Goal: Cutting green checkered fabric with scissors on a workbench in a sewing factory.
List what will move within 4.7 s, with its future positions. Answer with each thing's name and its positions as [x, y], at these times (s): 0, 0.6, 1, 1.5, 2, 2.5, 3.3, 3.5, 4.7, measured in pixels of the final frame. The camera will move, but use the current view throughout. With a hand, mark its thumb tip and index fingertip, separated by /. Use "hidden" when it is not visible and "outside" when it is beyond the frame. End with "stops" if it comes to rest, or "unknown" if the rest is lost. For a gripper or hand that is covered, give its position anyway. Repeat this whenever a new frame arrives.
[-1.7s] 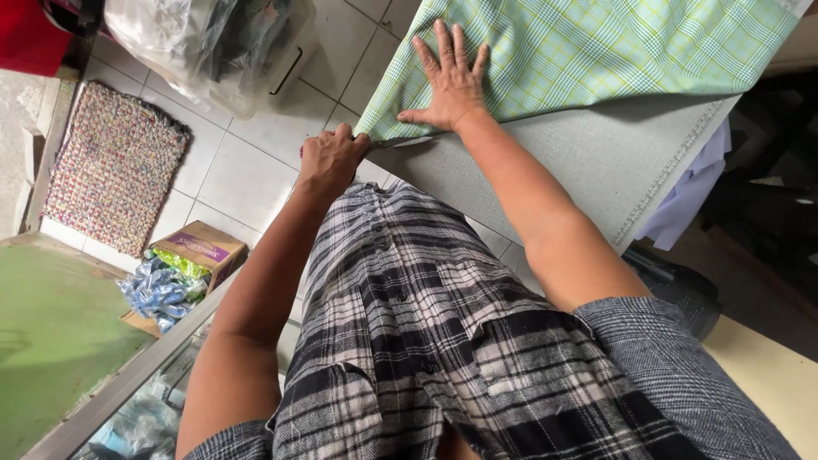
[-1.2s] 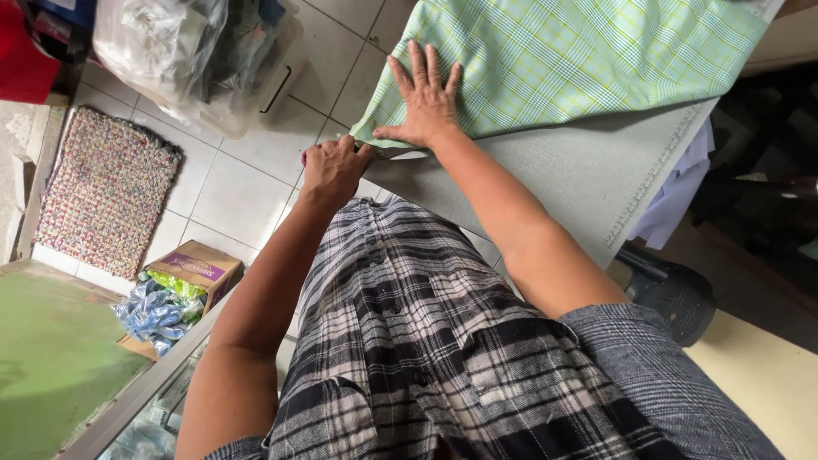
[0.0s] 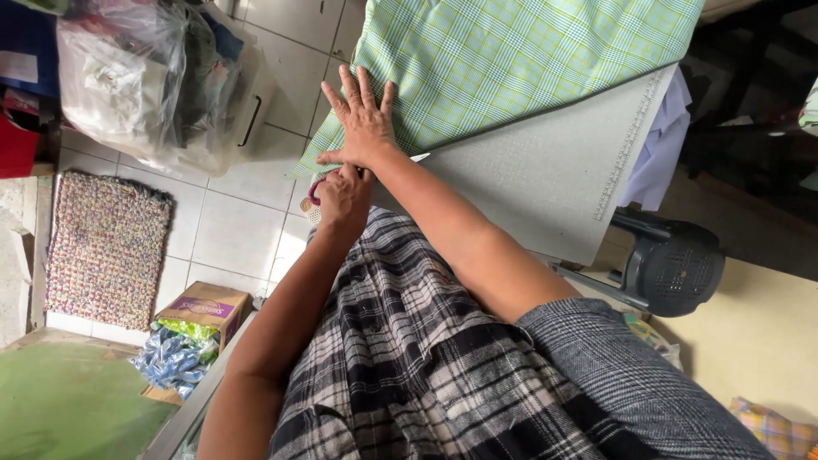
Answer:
metal scissors with pink and black handles: [358, 176] [373, 170] [384, 167] [388, 166] [400, 161] [385, 165] [409, 193] [398, 161] [441, 188]
triangular green checkered fabric piece: [492, 57] [505, 53] [494, 57] [497, 63] [483, 62] [490, 65] [487, 77] [473, 74] [492, 79]
left hand: [360, 187]/[359, 176] [351, 192]/[355, 178] [357, 185]/[360, 176] [363, 188]/[368, 174] [378, 174]/[378, 161] [384, 176]/[388, 169] [408, 192]/[405, 188] [399, 180]/[391, 174] [422, 202]/[432, 185]
right hand: [315, 162]/[323, 81] [402, 115]/[414, 30] [403, 123]/[415, 37] [400, 121]/[414, 35] [384, 133]/[398, 47] [370, 145]/[382, 57] [365, 172]/[375, 96] [348, 160]/[362, 78] [358, 177]/[370, 99]

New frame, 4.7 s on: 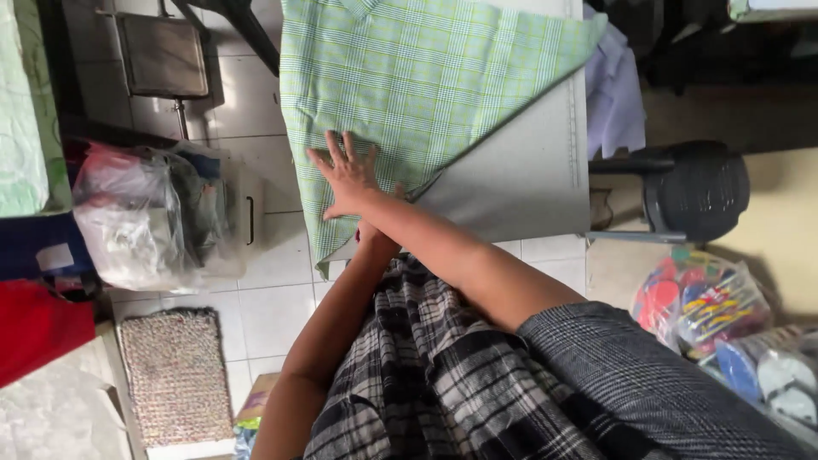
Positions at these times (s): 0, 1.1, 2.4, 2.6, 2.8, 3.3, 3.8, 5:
metal scissors with pink and black handles: [412, 198] [404, 187] [463, 152] [466, 148] [463, 148] [459, 151] [458, 156] [538, 111]
triangular green checkered fabric piece: [403, 89] [395, 96] [403, 72] [407, 71] [411, 67] [405, 67] [412, 72] [413, 72]
left hand: [400, 217]/[403, 199] [392, 204]/[389, 190] [432, 182]/[419, 171] [441, 176]/[431, 164] [441, 175]/[435, 162] [444, 162]/[444, 155] [447, 166]/[447, 163] [518, 127]/[515, 120]
right hand: [326, 219]/[308, 150] [403, 161]/[405, 81] [415, 159]/[403, 77] [418, 164]/[403, 77] [417, 155]/[409, 73] [455, 116]/[437, 42] [451, 126]/[433, 53] [453, 133]/[434, 57]

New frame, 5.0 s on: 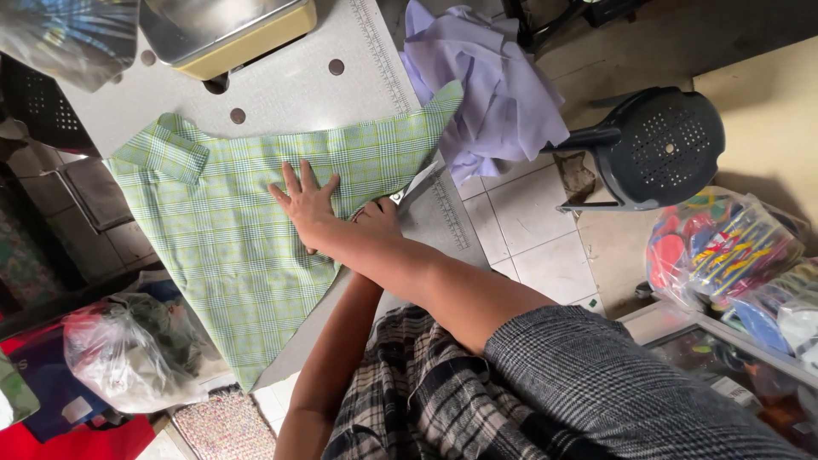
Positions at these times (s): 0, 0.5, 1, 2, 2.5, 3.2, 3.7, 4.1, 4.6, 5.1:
metal scissors with pink and black handles: [401, 195] [411, 188] [425, 180] [451, 140] [467, 142] [236, 283] [224, 250] [215, 246] [210, 247] [225, 243]
triangular green checkered fabric piece: [253, 217] [247, 221] [238, 221] [239, 228] [246, 230] [293, 216] [308, 210] [301, 210] [348, 214] outside
left hand: [386, 220]/[381, 214] [396, 205]/[390, 199] [411, 202]/[403, 192] [437, 158]/[437, 159] [451, 159]/[450, 156] [265, 314]/[235, 295] [249, 279]/[232, 259] [242, 278]/[221, 255] [239, 273]/[225, 252] [252, 267]/[229, 252]
right hand: [320, 253]/[273, 188] [314, 257]/[268, 190] [310, 255]/[266, 188] [317, 255]/[269, 188] [322, 250]/[275, 185] [385, 203]/[332, 143] [397, 182]/[378, 169] [381, 186]/[387, 177] [464, 118]/[465, 122] outside

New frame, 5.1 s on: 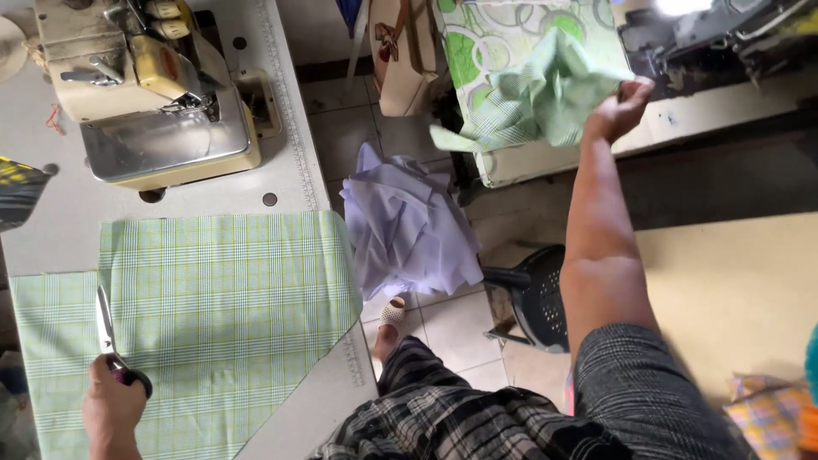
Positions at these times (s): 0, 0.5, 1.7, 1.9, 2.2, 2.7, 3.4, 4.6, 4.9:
metal scissors with pink and black handles: [111, 351] [132, 350] [136, 403] [144, 441] [170, 449] outside outside outside outside
large green checkered fabric piece: [198, 326] [198, 326] [198, 326] [198, 326] [198, 326] [198, 326] [200, 362] [208, 390] [209, 390]
left hand: [133, 381]/[113, 361] [151, 379]/[137, 362] [136, 438]/[136, 423] outside outside outside outside outside outside
right hand: [621, 96]/[628, 85] [466, 183]/[474, 157] [271, 387]/[283, 337] [289, 350]/[294, 307] [307, 345]/[308, 317] outside/[288, 454] outside outside outside

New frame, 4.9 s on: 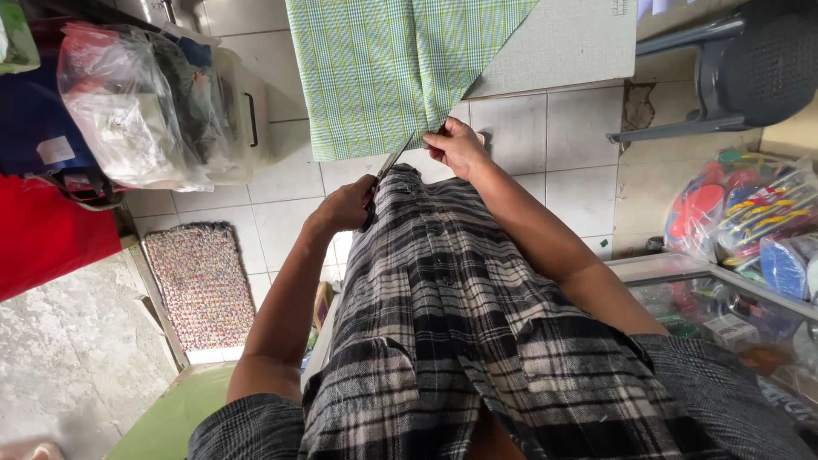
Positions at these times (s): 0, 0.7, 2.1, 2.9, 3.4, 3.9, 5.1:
metal scissors with pink and black handles: [382, 175] [384, 177] [403, 162] [411, 158] [419, 148] [422, 145] [442, 121]
large green checkered fabric piece: [390, 61] [388, 61] [385, 64] [384, 57] [381, 53] [377, 53] [384, 24]
left hand: [379, 222]/[376, 194] [379, 226]/[380, 194] [402, 205]/[399, 175] [417, 206]/[406, 174] [426, 200]/[410, 169] [433, 193]/[418, 161] [437, 169]/[433, 146]
right hand: [421, 134]/[429, 128] [423, 138]/[433, 134] [422, 148]/[431, 137] [418, 155]/[430, 147] [421, 160]/[430, 152] [419, 165]/[424, 151] [427, 177]/[437, 175]

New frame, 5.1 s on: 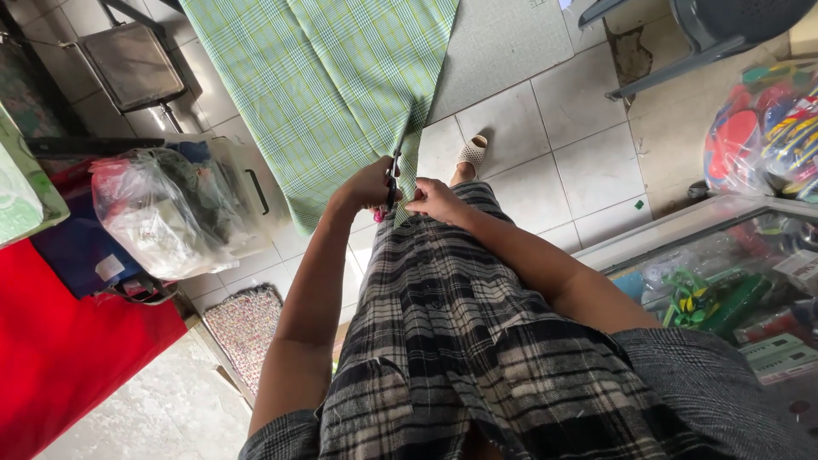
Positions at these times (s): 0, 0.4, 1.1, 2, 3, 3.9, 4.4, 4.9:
metal scissors with pink and black handles: [396, 156] [395, 150] [395, 140] [400, 115] [404, 91] [403, 76] [406, 81] [409, 73]
large green checkered fabric piece: [326, 83] [320, 74] [316, 59] [317, 39] [317, 22] [319, 5] outside outside
left hand: [404, 201]/[397, 179] [408, 194]/[397, 173] [401, 182]/[396, 163] [405, 160]/[403, 139] [411, 135]/[408, 116] [411, 123]/[407, 103] [411, 120]/[409, 100] [420, 112]/[413, 98]
right hand: [405, 207]/[414, 201] [401, 211]/[412, 204] [400, 222]/[409, 216] [402, 224]/[420, 220] [405, 229]/[424, 220] [414, 217]/[422, 204] [465, 65]/[468, 49] [426, 18]/[444, 26]

